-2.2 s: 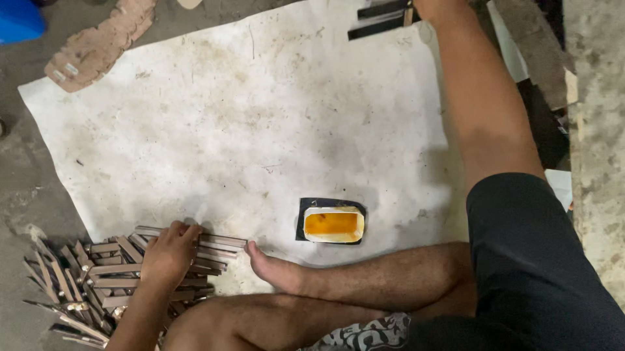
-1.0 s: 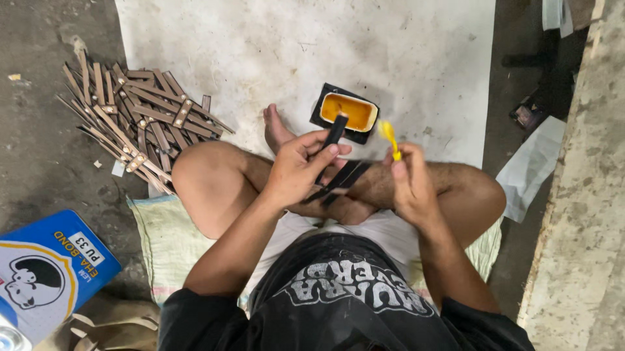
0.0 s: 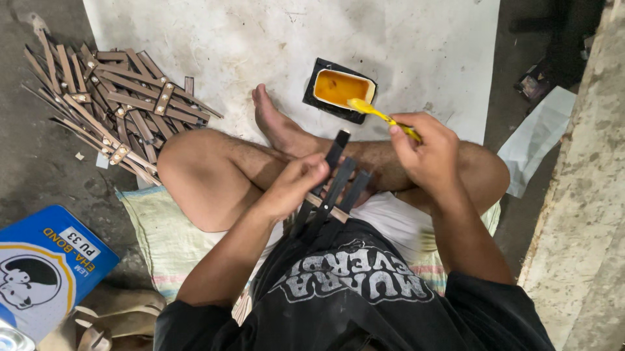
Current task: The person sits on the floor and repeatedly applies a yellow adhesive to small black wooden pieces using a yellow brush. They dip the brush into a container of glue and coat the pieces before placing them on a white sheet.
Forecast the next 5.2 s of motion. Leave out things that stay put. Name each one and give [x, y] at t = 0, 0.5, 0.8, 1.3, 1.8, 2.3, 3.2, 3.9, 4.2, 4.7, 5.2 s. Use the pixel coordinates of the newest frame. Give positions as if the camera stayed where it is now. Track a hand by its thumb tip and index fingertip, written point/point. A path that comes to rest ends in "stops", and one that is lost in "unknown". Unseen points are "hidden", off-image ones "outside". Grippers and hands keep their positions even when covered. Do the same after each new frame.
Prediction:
yellow toothbrush: [383, 117] [373, 150] [367, 140] [371, 163] [380, 136] [370, 116] [353, 152] [388, 174] [381, 149] [354, 161] [384, 160]
black and tan three-strip piece: [329, 195] [316, 191] [319, 196] [321, 185] [321, 184] [315, 142] [287, 118] [276, 112] [299, 111] [282, 104] [287, 95]
left hand: [334, 172]/[343, 167] [335, 166]/[335, 156] [337, 172]/[334, 166] [343, 178]/[326, 149] [340, 169]/[320, 143] [327, 147]/[328, 128] [316, 134]/[296, 95] [302, 121]/[286, 92] [314, 123]/[308, 101] [311, 141]/[302, 95] [320, 127]/[306, 90]
right hand: [395, 127]/[396, 117] [390, 153]/[391, 143] [387, 149]/[385, 141] [394, 168]/[397, 157] [389, 150]/[391, 141] [349, 146]/[356, 132] [379, 157]/[375, 149] [399, 173]/[394, 166] [353, 172]/[354, 165] [372, 165]/[373, 154] [358, 180]/[359, 161]

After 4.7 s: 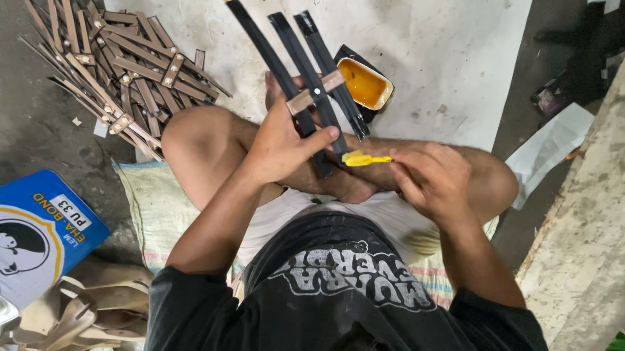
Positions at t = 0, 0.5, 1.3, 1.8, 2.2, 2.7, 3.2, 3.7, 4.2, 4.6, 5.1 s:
yellow toothbrush: [374, 159] [402, 161] [366, 157] [488, 79] [505, 17] outside outside [385, 119] [416, 106] [457, 121] [358, 200]
black and tan three-strip piece: [316, 92] [322, 82] [326, 70] [414, 100] [475, 34] outside outside outside outside hidden hidden
black and tan three-strip piece: hidden hidden hidden hidden hidden hidden hidden [117, 29] [191, 37] [330, 131] [333, 137]
left hand: [333, 134]/[329, 84] [344, 119]/[333, 78] [334, 121]/[310, 70] [381, 152]/[392, 99] [317, 81]/[314, 29] [340, 85]/[336, 48] [313, 78]/[303, 41] [140, 37]/[104, 29] [112, 37]/[115, 27] [276, 95]/[277, 89] [330, 108]/[331, 94]
right hand: [391, 164]/[395, 154] [373, 179]/[376, 159] [391, 163]/[393, 156] [437, 97]/[443, 78] [497, 27]/[504, 25] outside unknown

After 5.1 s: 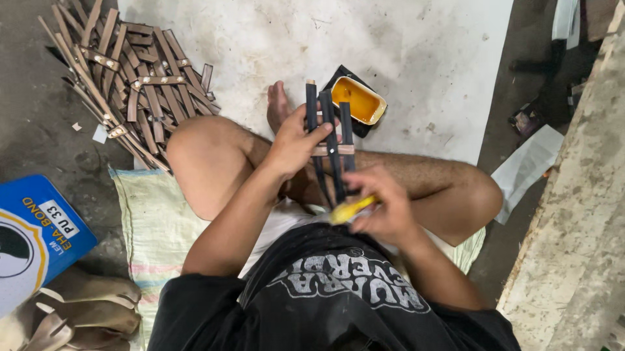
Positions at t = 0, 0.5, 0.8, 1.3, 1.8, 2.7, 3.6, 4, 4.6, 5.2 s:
yellow toothbrush: [355, 207] [370, 110] [392, 135] [374, 153] [376, 123] [370, 154] [372, 169] [371, 156] [382, 163] [361, 175]
black and tan three-strip piece: [332, 149] [313, 184] [323, 192] [324, 198] [329, 210] [317, 194] [321, 196] [319, 199] [339, 148] [317, 126]
left hand: [330, 122]/[331, 110] [323, 144]/[329, 140] [334, 156]/[338, 139] [337, 159]/[339, 147] [332, 176]/[345, 178] [340, 166]/[343, 154] [345, 181]/[332, 154] [342, 182]/[330, 156] [352, 164]/[358, 152] [333, 144]/[334, 140]
right hand: [353, 208]/[355, 175] [386, 122]/[381, 112] [404, 149]/[403, 138] [393, 163]/[394, 154] [383, 130]/[382, 121] [391, 162]/[389, 153] [399, 177]/[398, 168] [396, 172]/[395, 162] [357, 183]/[361, 168] [382, 178]/[383, 172]

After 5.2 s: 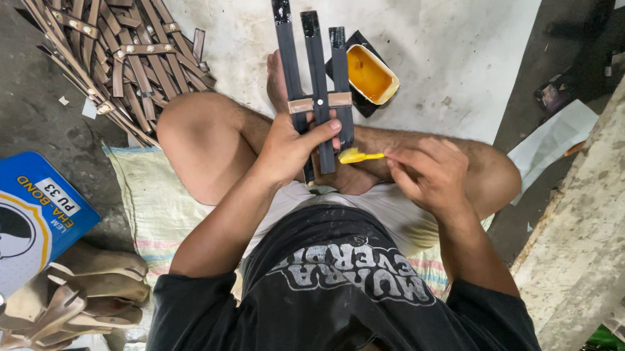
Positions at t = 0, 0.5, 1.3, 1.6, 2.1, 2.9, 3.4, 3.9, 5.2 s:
yellow toothbrush: [367, 156] [367, 160] [368, 144] [385, 151] [358, 154] [414, 181] [399, 99] outside [375, 77]
black and tan three-strip piece: [319, 101] [322, 100] [318, 90] [314, 79] [314, 82] [340, 115] [367, 101] outside hidden
left hand: [337, 123]/[339, 118] [338, 130]/[340, 112] [328, 125]/[337, 106] [324, 117]/[333, 106] [327, 127]/[332, 119] [330, 152]/[335, 151] [315, 49]/[318, 49] outside [54, 23]/[37, 7]
right hand: [391, 160]/[392, 154] [393, 167]/[395, 160] [394, 150]/[393, 142] [408, 154]/[409, 146] [386, 157]/[387, 151] [400, 173]/[413, 160] [416, 99]/[419, 90] outside [394, 84]/[394, 77]

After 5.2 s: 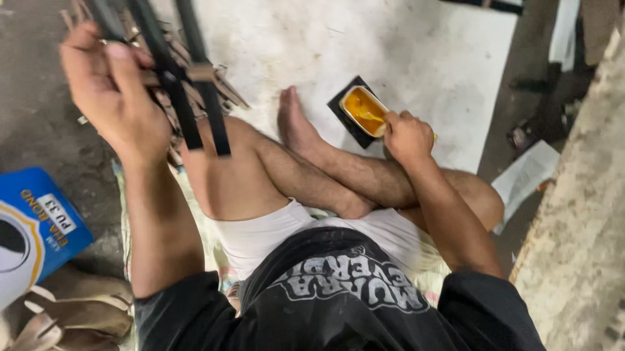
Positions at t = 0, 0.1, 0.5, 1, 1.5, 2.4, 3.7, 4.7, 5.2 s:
yellow toothbrush: [373, 117] [384, 115] [458, 146] [466, 161] [412, 158] [380, 126] [387, 152] [391, 161] [381, 164]
black and tan three-strip piece: [171, 73] [228, 107] [326, 184] [371, 145] [348, 188] [338, 212] [334, 202] [330, 205] [349, 153]
left hand: [120, 53]/[109, 40] [190, 73]/[186, 61] [329, 152]/[334, 133] [331, 128]/[306, 84] [352, 148]/[359, 140] [350, 179]/[359, 181] [355, 180]/[356, 174] [356, 184]/[351, 177] [348, 157]/[357, 151]
right hand: [390, 123]/[390, 118] [398, 128]/[399, 123] [419, 160]/[414, 151] [411, 165]/[412, 159] [418, 169]/[420, 158] [391, 134]/[392, 130] [398, 161]/[399, 154] [398, 173]/[399, 164] [361, 182]/[361, 175]

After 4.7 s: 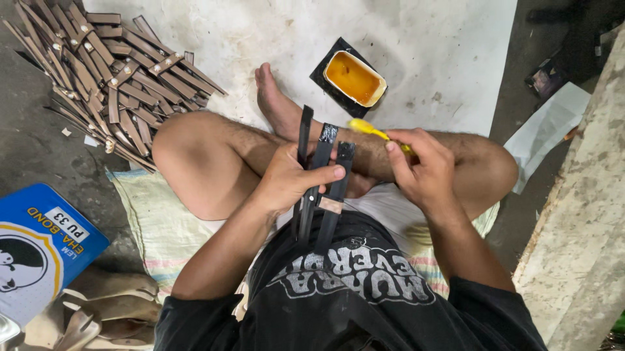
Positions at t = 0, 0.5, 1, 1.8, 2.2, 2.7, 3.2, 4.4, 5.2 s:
yellow toothbrush: [379, 135] [371, 137] [369, 88] [360, 166] [375, 181] [350, 165] [388, 160] [351, 162] outside
black and tan three-strip piece: [314, 193] [333, 130] [290, 104] [295, 112] [291, 109] [304, 108] [327, 76] [338, 153] outside
left hand: [340, 168]/[335, 159] [329, 137]/[340, 127] [299, 114]/[304, 105] [298, 125]/[311, 115] [297, 121]/[310, 115] [310, 120]/[310, 114] [331, 118]/[328, 90] [323, 157]/[328, 147] [227, 10]/outside
right hand: [388, 148]/[389, 137] [352, 161]/[351, 152] [383, 94]/[382, 87] [383, 163]/[378, 158] [393, 174]/[384, 166] [376, 164]/[371, 157] [350, 168]/[354, 160] [361, 160]/[370, 146] outside

